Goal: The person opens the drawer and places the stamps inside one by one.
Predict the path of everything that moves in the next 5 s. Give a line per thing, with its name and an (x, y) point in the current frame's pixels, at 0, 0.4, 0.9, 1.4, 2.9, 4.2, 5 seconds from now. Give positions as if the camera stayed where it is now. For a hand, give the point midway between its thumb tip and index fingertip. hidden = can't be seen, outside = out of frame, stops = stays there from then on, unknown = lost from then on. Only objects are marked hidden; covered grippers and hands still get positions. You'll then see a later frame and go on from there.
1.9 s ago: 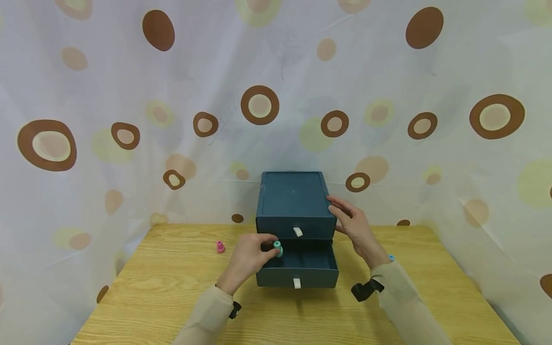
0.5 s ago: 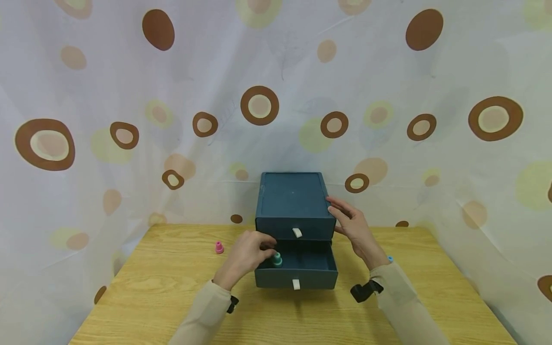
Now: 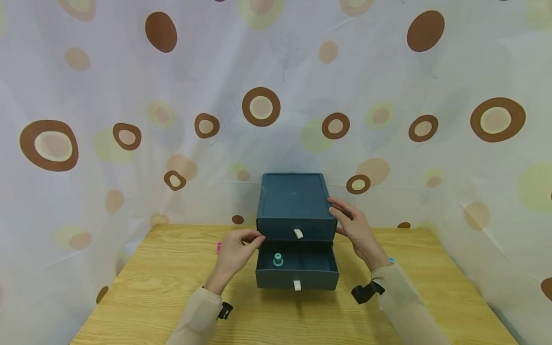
left hand: (272, 236) (259, 232) (250, 236) (242, 238) (229, 240) (234, 244) (231, 236)

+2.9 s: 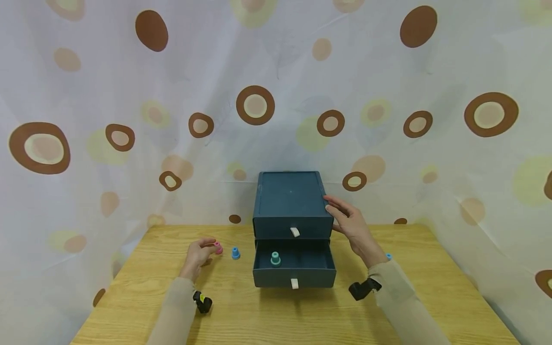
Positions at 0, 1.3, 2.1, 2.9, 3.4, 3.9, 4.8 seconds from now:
pink stamp: (218, 248) (221, 248) (217, 242) (222, 237) (229, 234) (236, 234) (255, 237)
left hand: (226, 240) (231, 243) (228, 236) (233, 231) (241, 228) (247, 227) (266, 232)

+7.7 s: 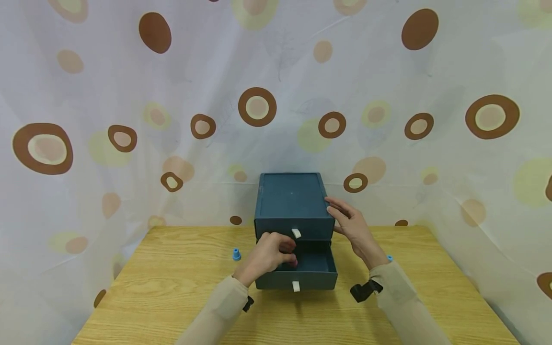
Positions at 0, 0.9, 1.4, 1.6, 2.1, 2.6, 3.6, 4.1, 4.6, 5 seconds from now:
left hand: (302, 250) (280, 231) (267, 229) (260, 228) (245, 230) (241, 237) (244, 244) (246, 245) stops

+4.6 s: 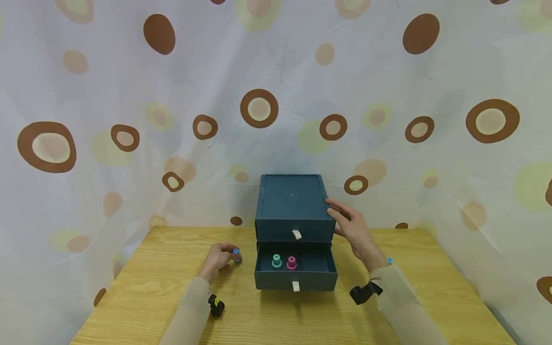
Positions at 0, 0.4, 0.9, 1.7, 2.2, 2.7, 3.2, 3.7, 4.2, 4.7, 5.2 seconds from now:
blue stamp: (236, 255) (236, 254) (234, 251) (230, 247) (233, 242) (239, 238) (248, 236) (255, 236) (266, 238) (278, 243) (288, 248)
left hand: (247, 249) (246, 249) (245, 246) (242, 242) (243, 236) (251, 234) (258, 232) (266, 233) (277, 236) (288, 241) (297, 245)

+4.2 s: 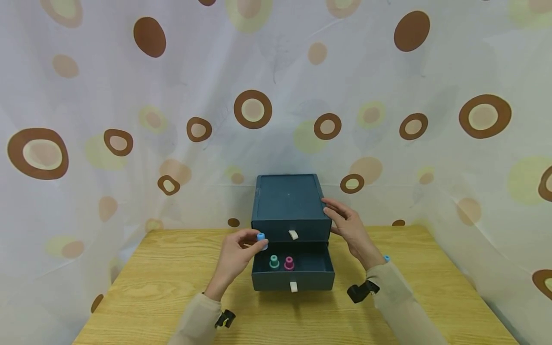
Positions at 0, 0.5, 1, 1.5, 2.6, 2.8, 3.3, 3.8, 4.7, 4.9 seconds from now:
blue stamp: (261, 240) (274, 244) (284, 248) (292, 251) (306, 257) (307, 256) (307, 261) stops
left hand: (273, 236) (285, 242) (294, 246) (302, 248) (314, 252) (315, 252) (313, 251) (307, 248) (303, 256) (303, 260)

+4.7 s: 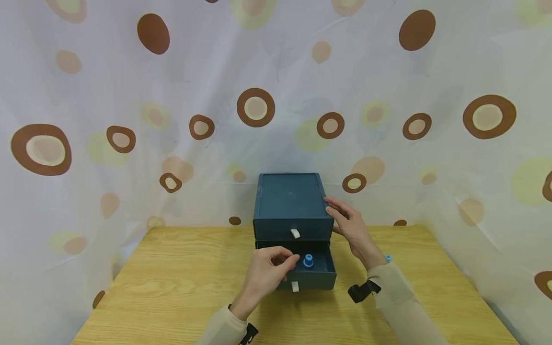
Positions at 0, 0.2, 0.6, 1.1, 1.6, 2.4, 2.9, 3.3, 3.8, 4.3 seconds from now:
dark blue drawer with white pull tab: (296, 274) (296, 274) (296, 274) (299, 274) (297, 271) (297, 257) (297, 252) stops
left hand: (305, 255) (305, 259) (304, 268) (305, 276) (305, 281) (303, 261) (302, 252) (301, 250) (299, 250) (294, 241)

